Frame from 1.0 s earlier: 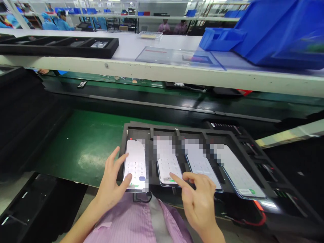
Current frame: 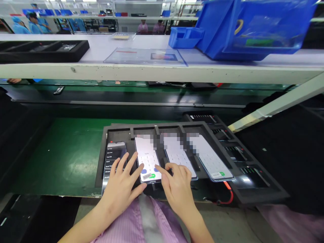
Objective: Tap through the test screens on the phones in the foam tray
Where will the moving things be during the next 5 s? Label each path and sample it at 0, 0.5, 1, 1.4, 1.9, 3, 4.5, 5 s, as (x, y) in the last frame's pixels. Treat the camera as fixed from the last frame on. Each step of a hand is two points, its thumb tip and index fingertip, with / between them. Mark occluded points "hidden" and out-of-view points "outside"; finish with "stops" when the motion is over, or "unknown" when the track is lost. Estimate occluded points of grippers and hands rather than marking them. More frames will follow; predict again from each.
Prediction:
left hand: (145, 181)/(144, 166) (145, 180)/(145, 165) (144, 182)/(143, 173) (165, 193)/(160, 175) (185, 186)/(178, 168) (184, 181)/(176, 164) (92, 177)/(99, 168) (85, 179)/(92, 175)
right hand: (165, 174)/(155, 166) (167, 175)/(157, 168) (167, 175)/(157, 169) (203, 176)/(189, 166) (207, 173)/(192, 167) (204, 172)/(190, 167) unknown

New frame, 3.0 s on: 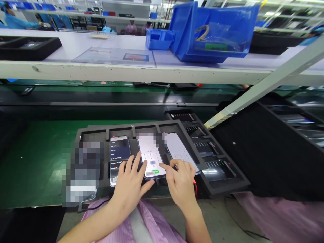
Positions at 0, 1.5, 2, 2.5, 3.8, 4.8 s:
left hand: (151, 178)/(146, 163) (67, 183)/(76, 172) (57, 185)/(66, 181) (70, 191)/(77, 185) (187, 178)/(182, 168) (191, 177)/(183, 168)

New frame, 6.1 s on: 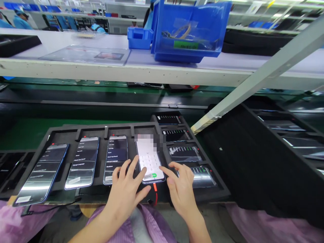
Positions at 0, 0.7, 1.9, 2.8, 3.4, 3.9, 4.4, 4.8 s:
left hand: (147, 183)/(145, 170) (139, 183)/(142, 174) (144, 185)/(145, 165) (141, 183)/(146, 169) (141, 191)/(147, 179) unknown
right hand: (168, 178)/(160, 169) (167, 178)/(160, 169) (170, 177)/(161, 170) (166, 178)/(159, 168) (171, 182)/(164, 168) (150, 192)/(142, 179) (75, 192)/(71, 183) (80, 173)/(81, 166)

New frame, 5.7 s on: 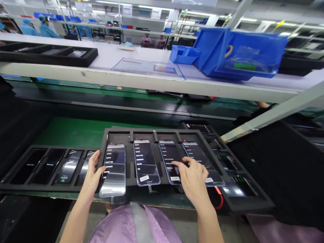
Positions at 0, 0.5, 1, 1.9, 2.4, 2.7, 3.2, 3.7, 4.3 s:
right hand: (181, 166)/(172, 163) (213, 166)/(201, 163) (218, 166)/(205, 163) (220, 171)/(205, 166) (239, 186)/(218, 181) (213, 179)/(196, 172) (168, 156)/(159, 154) (151, 151)/(144, 149) (175, 142)/(167, 147)

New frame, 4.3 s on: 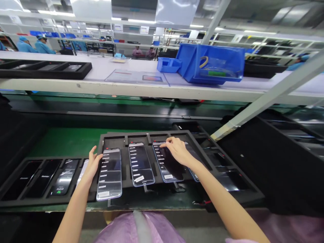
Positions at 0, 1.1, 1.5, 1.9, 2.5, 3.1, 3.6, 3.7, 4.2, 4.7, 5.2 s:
left hand: (101, 152)/(96, 146) (99, 169)/(93, 156) (103, 172)/(93, 157) (98, 160)/(102, 155) (98, 161)/(104, 156) (99, 161)/(107, 159) (97, 169)/(97, 156) (100, 173)/(97, 157) (101, 178)/(97, 158) (99, 176)/(96, 157) (84, 175)/(84, 167)
right hand: (167, 143)/(160, 148) (216, 164)/(201, 164) (216, 173)/(200, 171) (195, 149)/(185, 148) (167, 148)/(161, 149) (150, 150)/(144, 149) (164, 172)/(154, 166) (162, 175)/(152, 170) (157, 182)/(148, 176) (201, 179)/(195, 172) (143, 232)/(137, 225)

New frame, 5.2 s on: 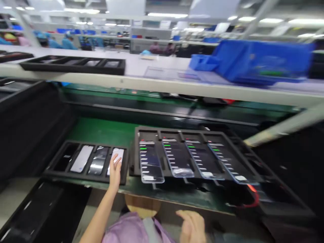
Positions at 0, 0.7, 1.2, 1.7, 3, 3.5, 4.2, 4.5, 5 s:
left hand: (119, 163)/(118, 156) (58, 186)/(59, 180) (59, 163)/(60, 157) (59, 166)/(56, 157) (61, 164)/(57, 155) (60, 160)/(56, 155) stops
right hand: (185, 221)/(176, 214) (117, 186)/(123, 178) (116, 166)/(124, 160) (86, 165)/(85, 164) (85, 166)/(83, 165) (114, 160)/(116, 157) (115, 162)/(124, 154) (115, 161)/(125, 154) (118, 161)/(127, 154)

